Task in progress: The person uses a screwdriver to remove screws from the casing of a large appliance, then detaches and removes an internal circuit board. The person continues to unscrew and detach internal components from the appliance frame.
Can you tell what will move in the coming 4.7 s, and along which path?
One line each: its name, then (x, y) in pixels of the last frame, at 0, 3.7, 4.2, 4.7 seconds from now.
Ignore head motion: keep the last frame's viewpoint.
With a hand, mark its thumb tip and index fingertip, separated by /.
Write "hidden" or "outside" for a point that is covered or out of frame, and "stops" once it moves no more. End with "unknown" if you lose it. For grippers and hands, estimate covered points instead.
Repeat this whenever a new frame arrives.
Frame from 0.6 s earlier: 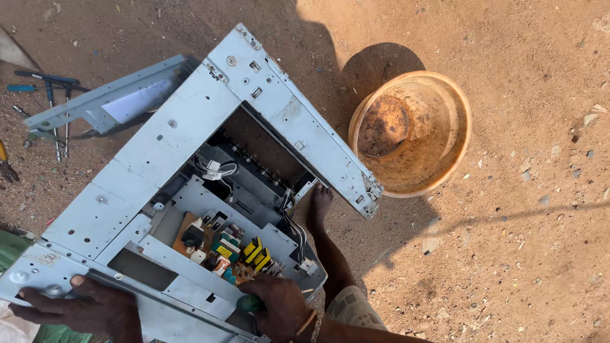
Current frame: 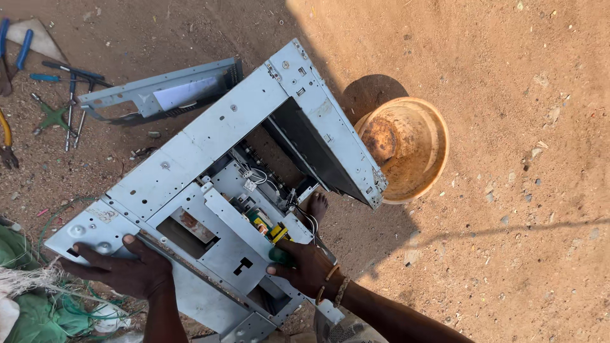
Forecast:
green-handled screwdriver: (276, 253) outside (314, 321) (395, 191)
circuit board on metal tray: (253, 224) (359, 253) stops
right hand: (271, 266)/(282, 257) outside/(324, 338) outside/(318, 342) (371, 218)/(373, 214)

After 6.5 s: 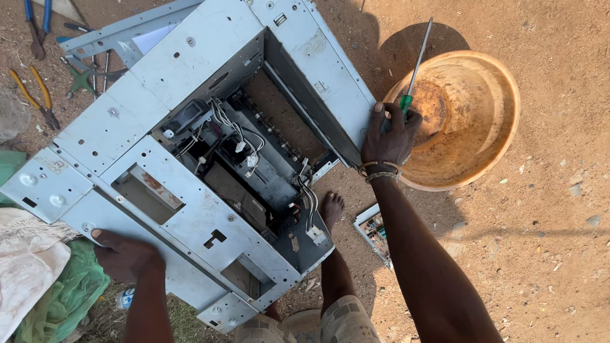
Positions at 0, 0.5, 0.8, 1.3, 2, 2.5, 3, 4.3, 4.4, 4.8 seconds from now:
grey metal appliance frame: (205, 157) (218, 149) (216, 145) (205, 150) (229, 137) (224, 148) (229, 164) (232, 157) (235, 161) (231, 156)
green-handled screwdriver: (414, 78) (378, 86) (377, 89) (376, 95) (374, 103) (377, 117) (377, 121) (371, 113) stops
left hand: (92, 231)/(112, 239) (101, 231)/(121, 233) (103, 227)/(120, 235) (105, 227)/(122, 231) (123, 222)/(139, 219) (130, 224)/(147, 218) (209, 229)/(204, 231) (279, 216)/(283, 219) (279, 215)/(284, 216) (286, 204)/(283, 204)
right hand: (378, 104)/(385, 108) (373, 88)/(378, 113) (377, 85)/(382, 117) (385, 91)/(389, 123) (379, 121)/(381, 136) (368, 144)/(376, 139) (367, 145)/(375, 142) (367, 153)/(378, 151) stops

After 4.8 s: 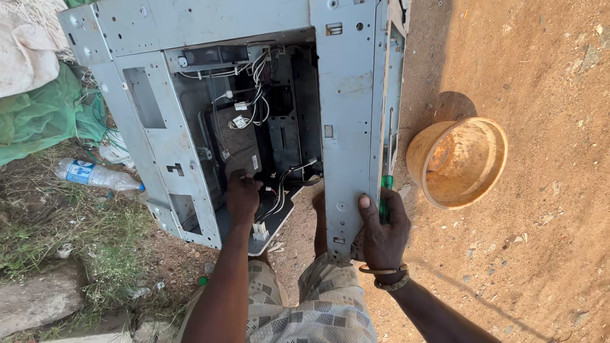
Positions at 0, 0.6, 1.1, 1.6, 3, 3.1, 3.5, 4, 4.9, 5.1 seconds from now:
grey metal appliance frame: (246, 114) (243, 113) (259, 107) (273, 105) (271, 101) (268, 102) (267, 96) (263, 96) (215, 89) (216, 86)
green-handled screwdriver: (389, 170) (388, 166) (391, 161) (395, 159) (400, 159) (399, 164) (404, 168) (401, 163) hidden hidden
left hand: (251, 174)/(248, 172) (264, 178)/(270, 180) (236, 143)/(237, 139) (226, 146)/(228, 145) (232, 173)/(225, 170) (228, 175)/(224, 171) (242, 185)/(233, 184) (295, 168)/(297, 148) (175, 114)/(159, 106) (173, 111)/(157, 104)
right hand: (364, 198)/(369, 195) (365, 195)/(370, 193) (364, 196)/(371, 191) (365, 192)/(373, 187) (369, 193)/(377, 187) (369, 192)/(378, 187) (372, 193)/(381, 187) (371, 192)/(380, 187) (393, 167)/(381, 168) (396, 160)/(384, 157)

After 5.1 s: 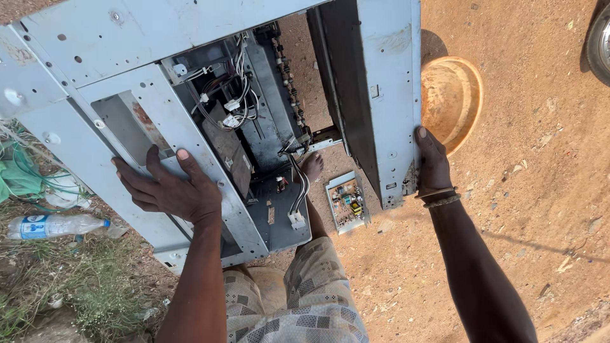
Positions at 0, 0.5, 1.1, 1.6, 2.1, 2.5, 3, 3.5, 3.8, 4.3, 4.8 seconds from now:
grey metal appliance frame: (214, 110) (209, 111) (237, 111) (209, 124) (221, 129) (219, 128) (200, 101) (198, 104) (211, 108) (227, 107) (210, 84)
green-handled screwdriver: hidden hidden (410, 99) (407, 92) (406, 95) (402, 100) (416, 91) (414, 89) (412, 88) (408, 94) (422, 87)
black and white cable with connectors: (302, 183) (302, 183) (302, 183) (291, 177) (285, 174) (261, 174) (355, 159) hidden hidden hidden hidden
left hand: (180, 153)/(154, 150) (189, 154)/(152, 155) (187, 154)/(147, 155) (287, 181)/(295, 192) (277, 181)/(285, 196) (259, 175)/(272, 190) (344, 184)/(340, 177) (276, 51)/(264, 16) (280, 176)/(277, 170) (270, 182)/(258, 174) (291, 183)/(291, 164)
right hand: (424, 129)/(405, 128) (400, 116)/(383, 115) (384, 122)/(387, 127) (384, 111)/(388, 122) (385, 112)/(388, 124) (386, 113)/(389, 125) (395, 114)/(395, 126) (395, 110)/(395, 125) (393, 111)/(393, 126) (389, 116)/(390, 130) (399, 112)/(399, 126)

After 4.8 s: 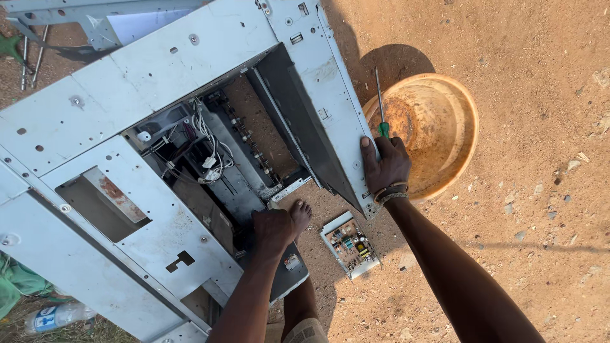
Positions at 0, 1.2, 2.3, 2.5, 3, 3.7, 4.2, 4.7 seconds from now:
grey metal appliance frame: (181, 162) (189, 199) (211, 206) (212, 208) (200, 220) (177, 220) (187, 221) (201, 207)
green-handled screwdriver: (381, 111) (380, 120) (386, 136) (387, 139) (272, 205) (199, 166) (229, 194) (213, 177)
left hand: (292, 231)/(290, 212) (72, 199)/(7, 193) (146, 133)/(115, 97) (145, 132)/(113, 104) (131, 145)/(83, 100) (95, 147)/(69, 114) (156, 149)/(101, 97) (170, 148)/(114, 90)
right hand: (364, 140)/(373, 153) (362, 141)/(372, 150) (380, 131)/(378, 128) (383, 135)/(386, 128) (270, 257)/(283, 234) (222, 206)/(228, 198) (242, 219)/(245, 202) (227, 192)/(224, 189)

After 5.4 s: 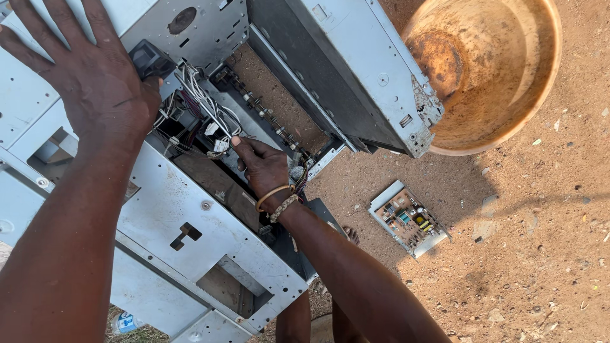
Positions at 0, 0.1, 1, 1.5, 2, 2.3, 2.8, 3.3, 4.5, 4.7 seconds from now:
green-handled screwdriver: (217, 122) (219, 123) (223, 123) (233, 126) (219, 122) (225, 119) (220, 118) (219, 116) (215, 122) (216, 130)
left hand: (160, 81)/outside (159, 83)/outside (157, 81)/outside (155, 85)/outside (151, 83)/outside (147, 68)/outside (140, 71)/outside (155, 82)/outside (127, 70)/outside (133, 76)/outside
right hand: (235, 140)/(234, 141) (236, 140)/(235, 141) (237, 139)/(239, 136) (251, 127)/(240, 136) (240, 132)/(238, 137) (237, 134)/(234, 147) (246, 131)/(240, 138) (237, 128)/(237, 134) (221, 144)/(230, 131) (234, 123)/(224, 129)

